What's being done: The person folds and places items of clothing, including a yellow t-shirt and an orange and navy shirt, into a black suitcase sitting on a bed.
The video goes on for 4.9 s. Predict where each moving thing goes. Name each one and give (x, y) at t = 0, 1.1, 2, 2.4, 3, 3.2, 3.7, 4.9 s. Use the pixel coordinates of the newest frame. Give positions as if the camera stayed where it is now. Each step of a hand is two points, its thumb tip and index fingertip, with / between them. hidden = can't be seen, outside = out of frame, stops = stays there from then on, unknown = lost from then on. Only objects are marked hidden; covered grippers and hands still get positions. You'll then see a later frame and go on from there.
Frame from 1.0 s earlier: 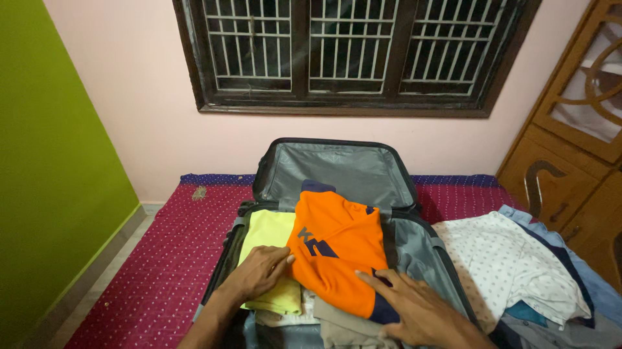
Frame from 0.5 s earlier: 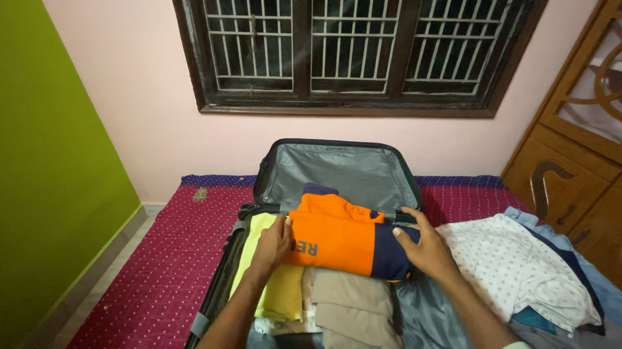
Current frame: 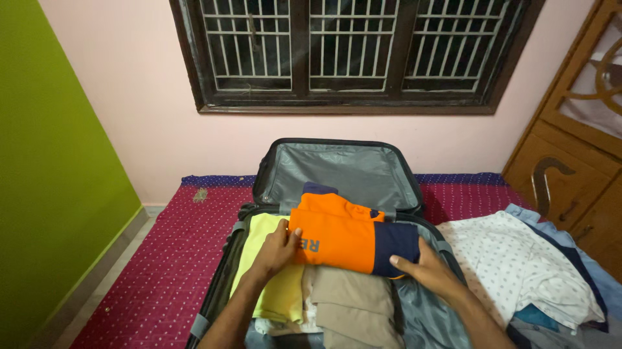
orange and navy shirt: (347, 238) (348, 246) (350, 236) (349, 235) (361, 248) (387, 272) (434, 291) (414, 283)
left hand: (300, 230)/(292, 232) (303, 231)/(292, 228) (308, 209)/(297, 212) (307, 205)/(298, 216) (320, 206)/(316, 208) (352, 214)/(349, 206) (418, 238)/(412, 231) (384, 233)/(375, 227)
right hand: (393, 260)/(405, 235) (397, 253)/(417, 241) (395, 237)/(409, 232) (387, 240)/(407, 237) (396, 274)/(403, 256) (412, 317)/(418, 299) (422, 342)/(425, 321) (433, 292)/(444, 256)

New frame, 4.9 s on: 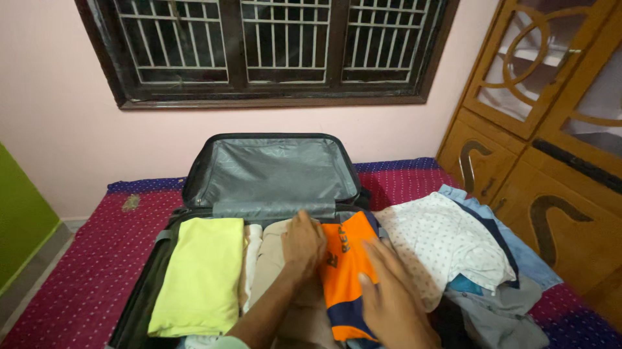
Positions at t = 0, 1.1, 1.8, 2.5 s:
left hand: (320, 225)/(311, 219) (318, 254)/(320, 238) (324, 248)/(322, 234) (348, 266)/(338, 241)
right hand: (362, 281)/(372, 244) (326, 269)/(334, 239) (338, 305)/(350, 270) (336, 306)/(352, 271)

